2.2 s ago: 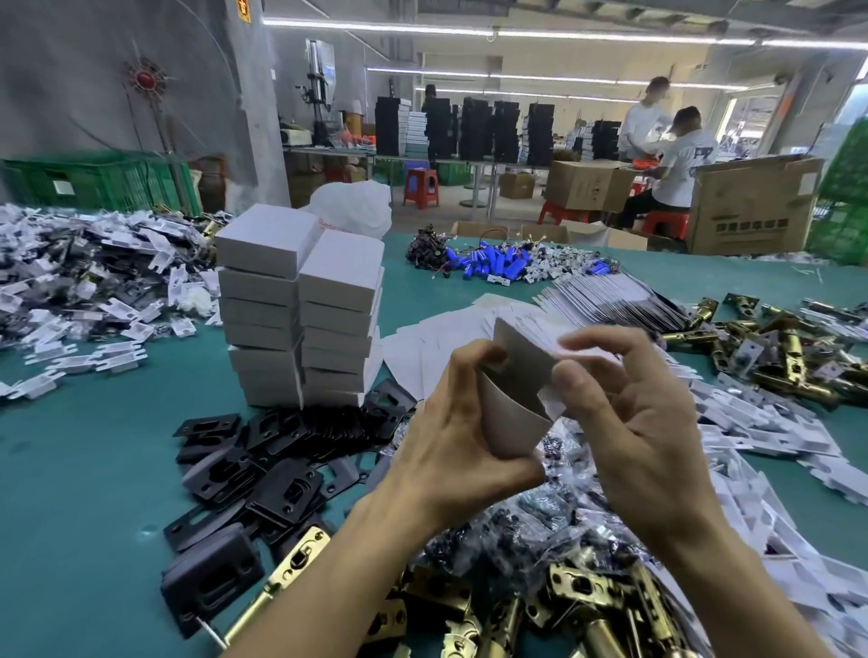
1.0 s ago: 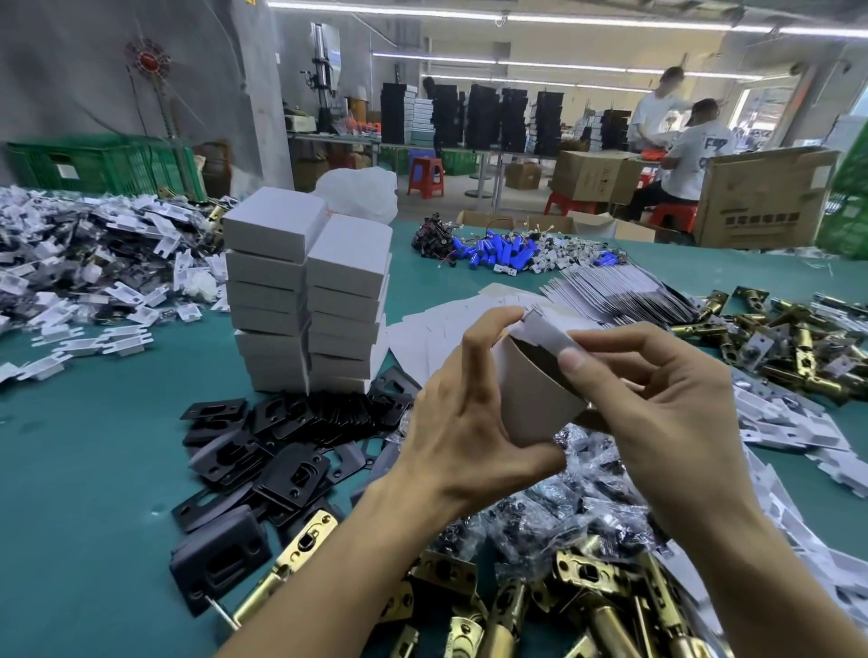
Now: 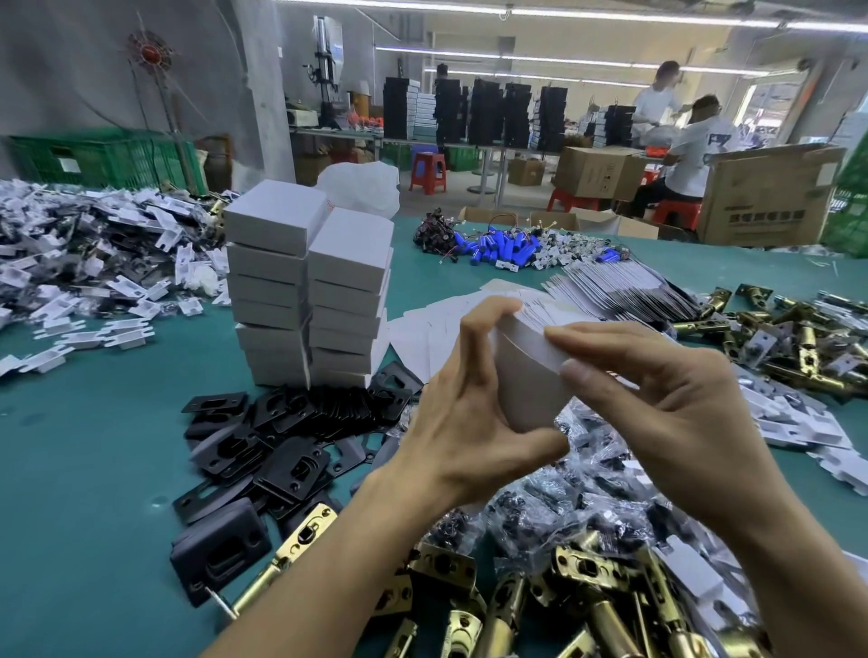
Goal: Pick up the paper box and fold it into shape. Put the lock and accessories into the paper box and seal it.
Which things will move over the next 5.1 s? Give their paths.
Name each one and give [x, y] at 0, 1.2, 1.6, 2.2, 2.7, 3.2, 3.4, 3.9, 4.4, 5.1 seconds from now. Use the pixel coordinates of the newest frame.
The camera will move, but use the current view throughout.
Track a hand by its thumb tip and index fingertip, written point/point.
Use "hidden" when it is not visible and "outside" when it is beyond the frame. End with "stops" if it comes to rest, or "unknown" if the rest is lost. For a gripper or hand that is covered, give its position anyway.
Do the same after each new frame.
white paper box: [530, 373] [526, 376] [527, 376] [516, 372] [514, 376] [539, 331] [517, 329] [449, 354] [457, 360] [504, 392]
brass door latch: [438, 563] [438, 563] [438, 563] [438, 563] [438, 563] [438, 563] [438, 563] [438, 563] [419, 545] [694, 302]
left hand: [558, 424]/[521, 308] [555, 407]/[528, 313] [551, 416]/[528, 307] [558, 395]/[514, 312] [563, 401]/[506, 316] [535, 323]/[480, 303] [463, 289]/[505, 346] [473, 323]/[469, 337] [489, 344]/[480, 329] [531, 432]/[523, 384]
right hand: [567, 375]/[549, 334] [582, 362]/[571, 334] [577, 358]/[572, 338] [552, 370]/[551, 347] [532, 379]/[516, 327] [573, 361]/[612, 283] [536, 386]/[554, 312] [458, 500]/[474, 473] [431, 554]/[461, 524] [747, 286]/[766, 250]

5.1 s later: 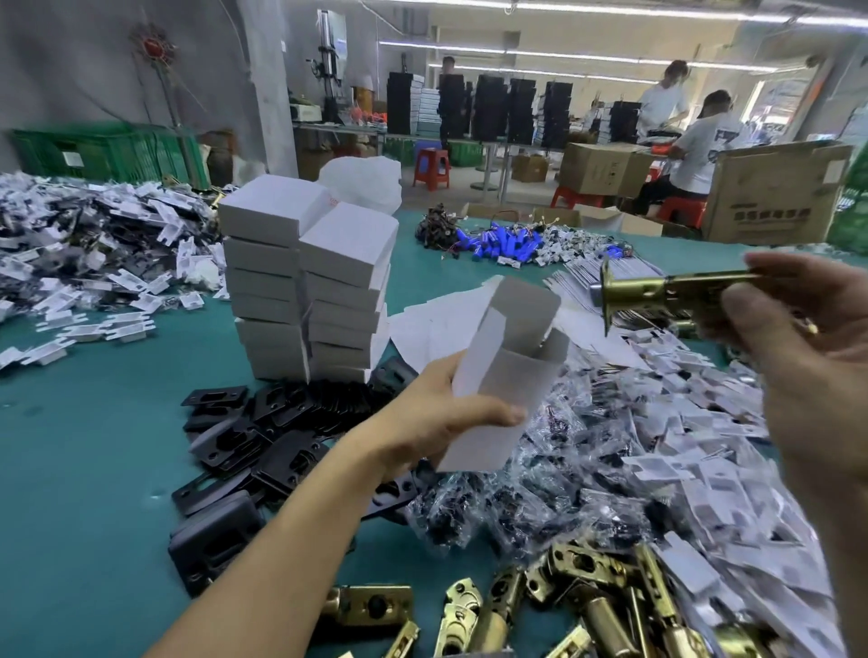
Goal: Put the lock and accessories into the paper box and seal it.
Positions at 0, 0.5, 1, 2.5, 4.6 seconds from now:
white paper box: [502, 387] [535, 408] [530, 391] [496, 341] [474, 366]
brass door latch: [692, 296] [607, 361] hidden hidden hidden
black strike plate: [290, 460] [290, 460] [290, 460] [290, 460] [443, 259]
left hand: [528, 427]/[521, 379] [537, 476]/[543, 417] [545, 449]/[544, 399] [525, 385]/[515, 373] [496, 372]/[485, 353]
right hand: [746, 280]/[766, 243] [618, 354]/[620, 293] [566, 349]/[552, 359] [524, 258]/[533, 241] [456, 264]/[450, 243]

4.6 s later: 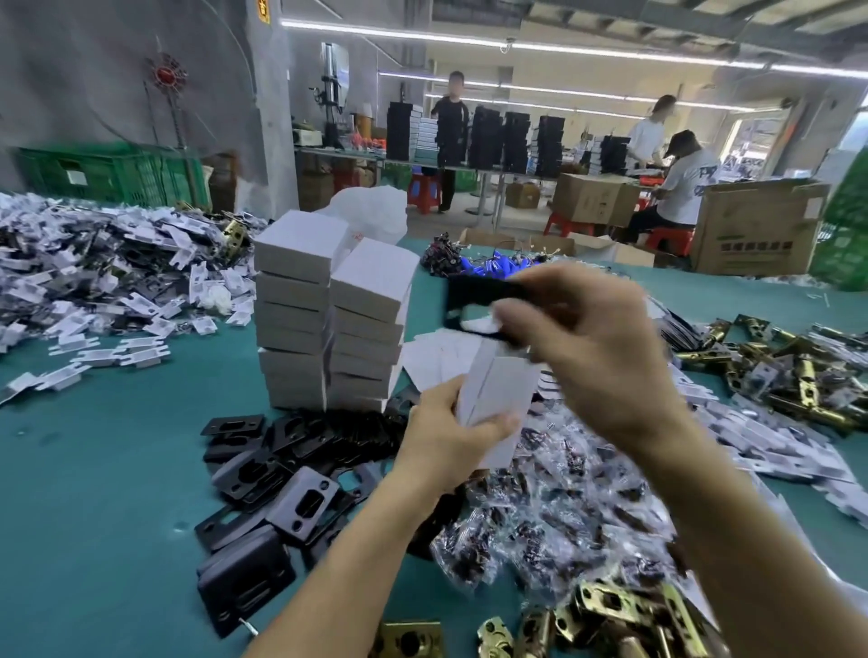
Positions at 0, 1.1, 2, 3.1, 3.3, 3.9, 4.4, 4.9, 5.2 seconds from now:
white paper box: [496, 400] [522, 386] [514, 378] [514, 399] [515, 409] [521, 415] [516, 412] [516, 412] [527, 425]
black strike plate: [486, 307] [537, 357] hidden hidden hidden hidden hidden hidden hidden
small clear bag of screws: hidden hidden hidden [548, 321] [517, 354] [522, 369] [515, 357] hidden hidden
left hand: [519, 408]/[506, 388] [554, 434]/[533, 394] [543, 419]/[525, 386] [544, 422]/[531, 409] [548, 439]/[537, 420] [555, 438]/[543, 419] [555, 437]/[537, 419] [544, 428]/[534, 422] [551, 443]/[545, 429]
right hand: [494, 309]/[489, 290] [539, 353]/[523, 345] [569, 315]/[554, 312] [543, 313]/[561, 284] [510, 344]/[525, 343] [516, 348]/[540, 371] [533, 350]/[532, 345] [524, 366]/[516, 370] [527, 404]/[512, 372]

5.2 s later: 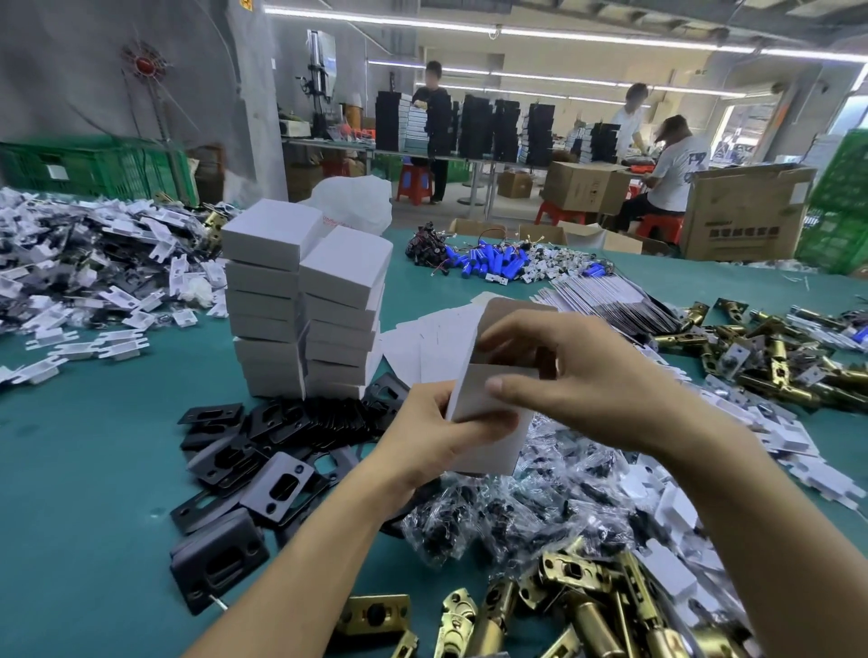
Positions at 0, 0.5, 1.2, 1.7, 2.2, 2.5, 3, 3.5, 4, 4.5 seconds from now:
white paper box: [491, 404] [520, 427] [522, 456] [515, 459] [516, 461] [516, 460] [511, 463] [514, 462] [545, 385] [433, 354]
left hand: [515, 421]/[510, 409] [539, 461]/[539, 409] [536, 443]/[499, 415] [527, 421]/[523, 400] [520, 406]/[495, 404] [512, 394]/[494, 374] [506, 406]/[500, 396] [518, 422]/[512, 406] [537, 422]/[515, 399] [452, 359]/[442, 375]
right hand: [489, 384]/[475, 352] [550, 420]/[538, 391] [534, 427]/[530, 412] [549, 412]/[532, 387] [554, 405]/[533, 394] [537, 417]/[533, 393] [539, 425]/[529, 407] [537, 439]/[524, 410] [610, 369]/[599, 344] [547, 407]/[544, 381]

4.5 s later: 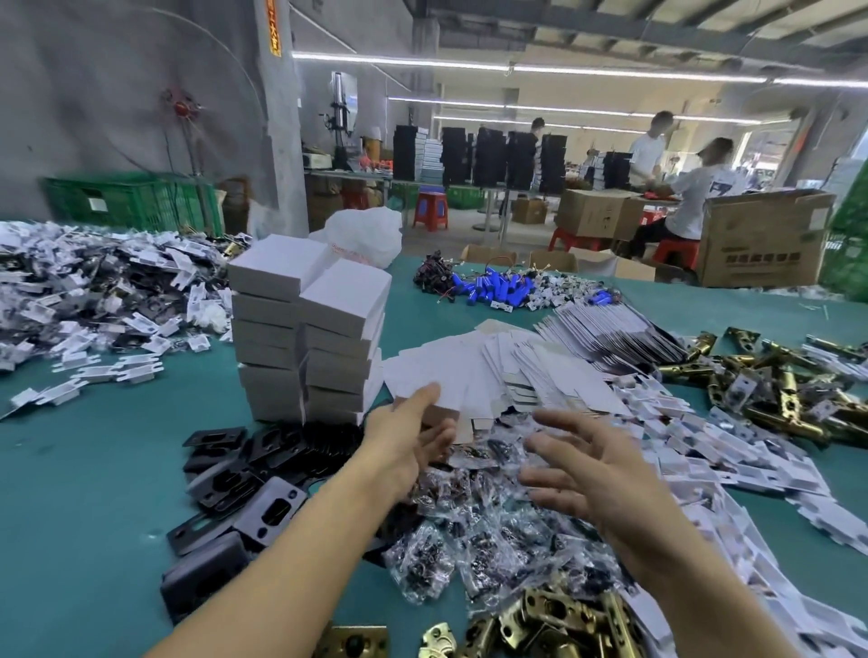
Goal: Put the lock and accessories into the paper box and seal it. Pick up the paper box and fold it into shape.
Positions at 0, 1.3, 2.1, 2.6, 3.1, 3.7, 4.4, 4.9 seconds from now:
white paper box: [423, 384] [395, 394] stops
white paper box: hidden [463, 371] [604, 389] [487, 422] [460, 428] [489, 414] [461, 413] [515, 420]
left hand: [444, 388]/[435, 403] [482, 418]/[460, 399] [606, 423]/[550, 435] [479, 356]/[534, 409] [436, 344]/[503, 398] [501, 346]/[550, 429] [495, 388]/[436, 344] [522, 468]/[503, 385]
right hand: [532, 439]/[531, 412] [523, 454]/[517, 445] [599, 431]/[585, 425] [514, 443]/[497, 445] [463, 490]/[467, 401] [483, 471]/[492, 375] [525, 451]/[482, 404] [507, 437]/[509, 396]

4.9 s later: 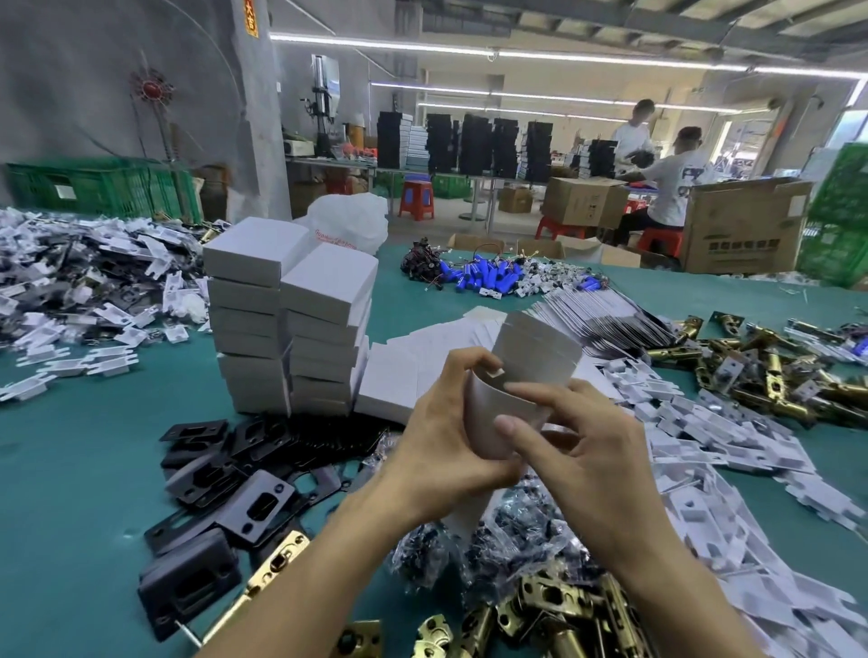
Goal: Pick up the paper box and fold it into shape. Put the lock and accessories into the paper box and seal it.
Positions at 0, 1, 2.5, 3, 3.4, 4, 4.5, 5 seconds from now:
white paper box: [510, 404] [501, 421] [484, 413] [488, 418] [516, 366] [441, 384] [432, 368] [431, 359]
left hand: [516, 454]/[497, 369] [519, 473]/[507, 349] [516, 442]/[495, 363] [540, 445]/[495, 366] [457, 330]/[512, 410] [482, 415]/[469, 392] [463, 369]/[458, 350] [456, 361]/[450, 350]
right hand: [502, 422]/[503, 380] [510, 417]/[514, 390] [517, 412]/[510, 397] [503, 410]/[500, 393] [520, 415]/[547, 339] [542, 447]/[527, 426] [517, 477]/[516, 462] [471, 567]/[451, 547]

